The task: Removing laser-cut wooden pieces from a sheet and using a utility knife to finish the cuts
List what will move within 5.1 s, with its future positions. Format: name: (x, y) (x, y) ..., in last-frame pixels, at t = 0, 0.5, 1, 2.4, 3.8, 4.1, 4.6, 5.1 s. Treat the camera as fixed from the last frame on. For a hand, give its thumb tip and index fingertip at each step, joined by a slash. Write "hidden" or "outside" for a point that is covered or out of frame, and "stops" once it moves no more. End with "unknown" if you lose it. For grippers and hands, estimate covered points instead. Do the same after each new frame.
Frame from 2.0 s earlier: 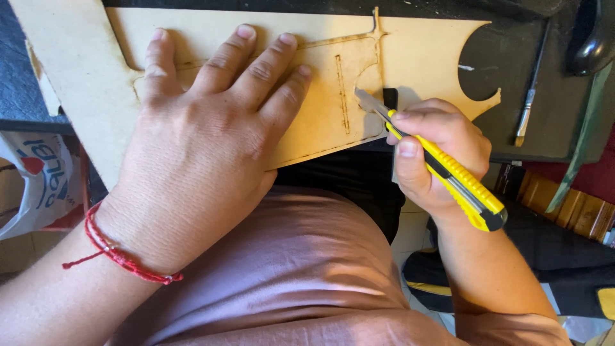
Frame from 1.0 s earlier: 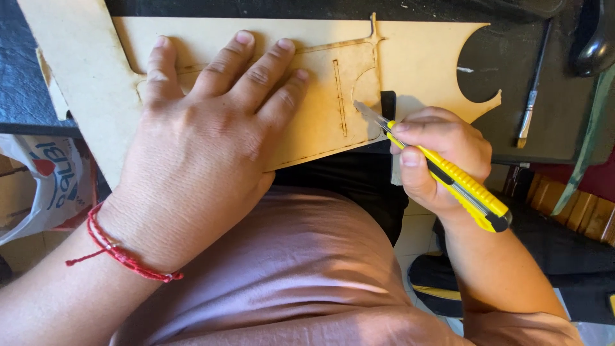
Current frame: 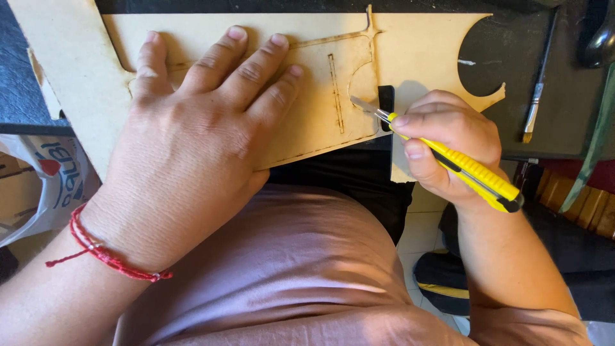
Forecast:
yellow utility knife: (450, 160) (451, 158) (518, 97) (492, 78) stops
engraved wooden phone stand panel: (257, 115) (258, 115) (254, 118) (234, 109) (273, 115) (270, 95) (262, 96) (268, 88)
wooden sheet frame with wide side strip: (90, 86) (88, 85) (71, 77) (30, 42) (57, 8) outside outside outside
left hand: (257, 153)/(297, 71) (255, 152)/(295, 72) (246, 177)/(292, 82) (220, 177)/(241, 67) (168, 159)/(54, 29) (172, 168)/(71, 30) (179, 176)/(109, 40) (189, 168)/(121, 37)
right hand: (411, 144)/(401, 125) (413, 146)/(402, 129) (508, 74)/(525, 57) (342, 106)/(338, 89) (471, 74)/(324, 37) (414, 29)/(331, 27) (421, 27)/(354, 51) (362, 159)/(351, 151)

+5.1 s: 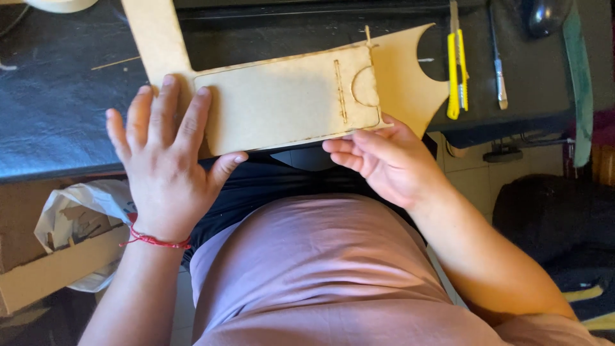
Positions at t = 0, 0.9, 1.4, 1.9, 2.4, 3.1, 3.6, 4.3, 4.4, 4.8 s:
engraved wooden phone stand panel: (285, 101) (291, 102) (200, 39) (34, 118) (43, 148) (6, 268) (234, 149) (292, 124) (294, 122) (299, 122)
wooden sheet frame with wide side strip: (171, 79) (170, 82) (163, 107) (150, 115) stops
left hand: (247, 157)/(205, 92) (254, 159)/(231, 94) (113, 114)/(127, 96) outside outside/(27, 199) outside (8, 121)/(47, 119) (218, 249)/(242, 218) (218, 249)/(244, 216) (224, 245)/(246, 234)
right hand: (357, 136)/(347, 131) (349, 139)/(346, 137) (364, 120)/(343, 122) (377, 142)/(355, 123) (370, 175)/(347, 161) (323, 200)/(311, 169) (271, 225)/(287, 225) (315, 218)/(318, 202) stops

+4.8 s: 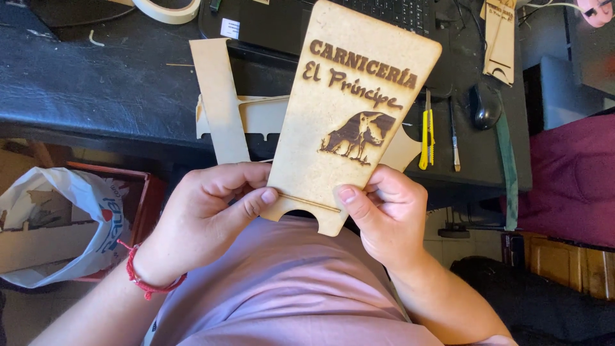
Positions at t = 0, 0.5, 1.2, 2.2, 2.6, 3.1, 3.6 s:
engraved wooden phone stand panel: (347, 119) (347, 121) (344, 131) stops
left hand: (274, 194)/(286, 193) (275, 195)/(285, 196) (276, 195)/(293, 189) (280, 199)/(293, 195) (279, 200)/(292, 193) (278, 205)/(293, 189) (279, 207)/(294, 189)

